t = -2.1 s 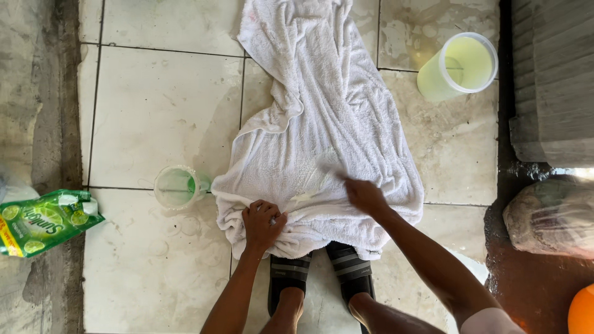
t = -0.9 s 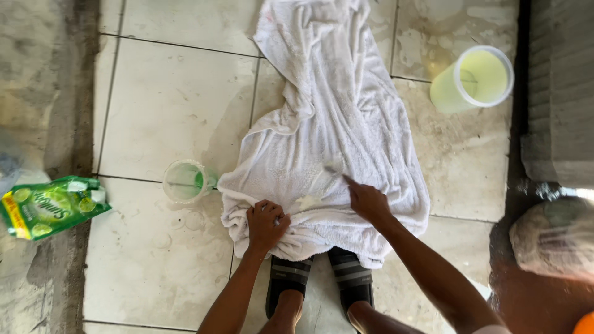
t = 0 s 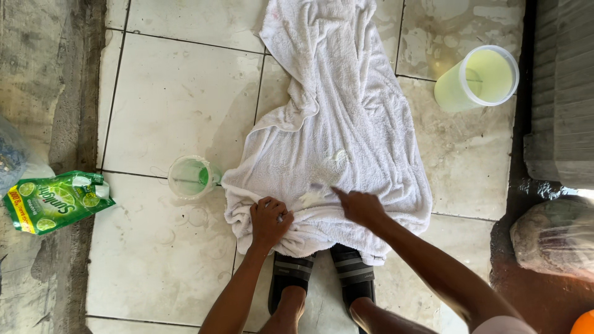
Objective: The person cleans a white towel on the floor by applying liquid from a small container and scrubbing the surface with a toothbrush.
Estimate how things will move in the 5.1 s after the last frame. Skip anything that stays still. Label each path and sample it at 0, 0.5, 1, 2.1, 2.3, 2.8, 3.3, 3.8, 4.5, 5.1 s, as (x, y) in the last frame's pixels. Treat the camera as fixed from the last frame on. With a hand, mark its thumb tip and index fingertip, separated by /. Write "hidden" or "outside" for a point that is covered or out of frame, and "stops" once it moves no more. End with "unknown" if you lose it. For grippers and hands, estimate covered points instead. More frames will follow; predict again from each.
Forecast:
clear toothbrush with purple head: (334, 190) (349, 179) (339, 180) (355, 186) (359, 178) (346, 201) (368, 175) (350, 191) (355, 185) (341, 199)
left hand: (291, 214)/(282, 222) (290, 213)/(283, 222) (289, 214)/(282, 221) (289, 215)/(281, 223) (291, 213)/(283, 222) (291, 213)/(282, 222) (291, 212)/(282, 221) (291, 213)/(283, 220) (288, 198)/(282, 201) (292, 192)/(274, 160)
right hand: (343, 202)/(334, 189) (351, 200)/(344, 186) (347, 195)/(339, 182) (360, 202)/(352, 188) (362, 195)/(354, 184) (358, 208)/(349, 196) (367, 194)/(361, 185) (358, 201)/(351, 192) (359, 197)/(353, 186) (351, 207)/(342, 197)

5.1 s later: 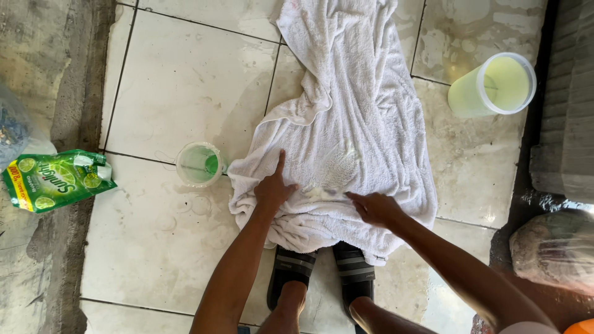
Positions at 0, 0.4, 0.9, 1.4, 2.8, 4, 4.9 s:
clear toothbrush with purple head: (347, 195) (330, 182) (319, 152) (305, 175) (324, 185) (275, 168) (305, 160)
small clear plastic cup of green soap: (200, 164) (200, 164) (200, 164) (200, 164) (200, 164) (262, 166) (207, 156)
left hand: (299, 185)/(282, 151) (296, 187)/(257, 153) (287, 197)/(251, 152) (284, 197)/(253, 151) (241, 184)/(201, 182) (268, 168)/(256, 152) (229, 162)/(186, 152)
right hand: (358, 203)/(349, 193) (334, 191)/(334, 187) (321, 176)/(312, 163) (317, 182)/(305, 173) (336, 193)/(326, 178) (281, 185)/(279, 174) (323, 170)/(319, 169)

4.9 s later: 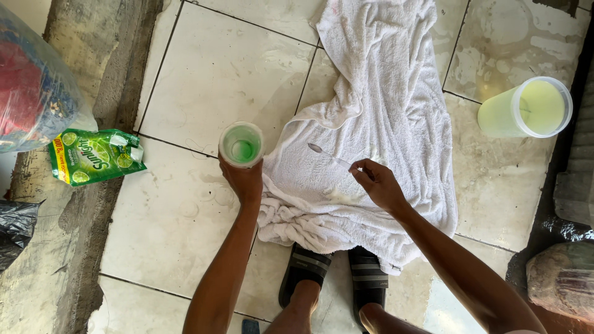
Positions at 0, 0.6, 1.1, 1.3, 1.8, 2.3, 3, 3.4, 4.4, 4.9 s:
clear toothbrush with purple head: (338, 160) (331, 173) (336, 177) (329, 172) (346, 172) (335, 163) (337, 175) (336, 168) (331, 171) (334, 174)
small clear plastic cup of green soap: (241, 147) (226, 152) stops
left hand: (262, 154)/(223, 140) (283, 181)/(240, 173) (312, 201)/(284, 158) stops
right hand: (355, 172)/(350, 170) (345, 182)/(340, 182) (346, 184)/(344, 186) (342, 179)/(342, 183) (357, 176)/(358, 172) (351, 177)/(338, 166) (358, 194)/(339, 173) (355, 188)/(338, 169) (348, 189)/(331, 169) (348, 192)/(335, 175)

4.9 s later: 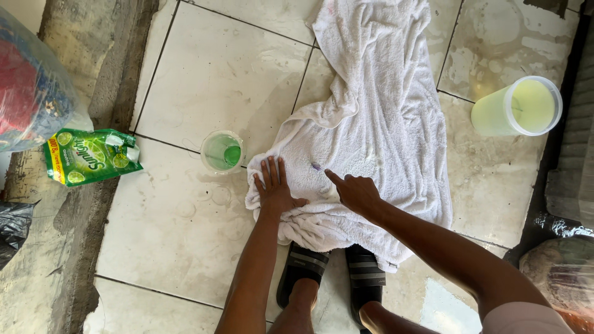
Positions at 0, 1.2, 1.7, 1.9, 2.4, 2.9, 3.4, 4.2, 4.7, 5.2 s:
clear toothbrush with purple head: (329, 173) (327, 185) (332, 185) (335, 174) (341, 163) (338, 169) (324, 183) (321, 178) (325, 188) (340, 183)
right hand: (343, 191)/(330, 174) (343, 199)/(325, 180) (343, 201)/(332, 186) (346, 190)/(334, 176) (349, 185)/(337, 166) (346, 193)/(334, 173) (338, 206)/(323, 183) (332, 195)/(320, 175) (338, 203)/(324, 183) (351, 200)/(340, 183)

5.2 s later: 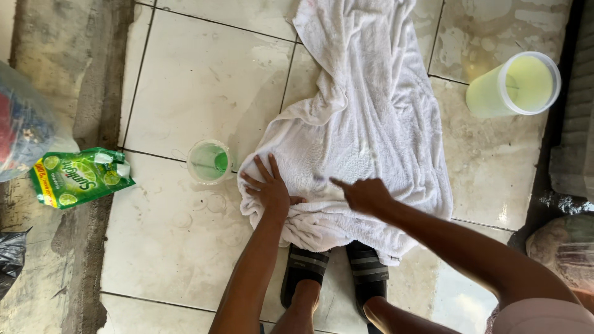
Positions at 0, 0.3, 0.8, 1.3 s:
clear toothbrush with purple head: (334, 182) (330, 197) (328, 192) (331, 159)
left hand: (302, 205)/(270, 159) (301, 202)/(268, 157) (291, 203)/(268, 156) (288, 202)/(268, 156)
right hand: (347, 198)/(334, 182) (345, 207)/(329, 191) (343, 202)/(325, 186) (344, 176)/(327, 160)

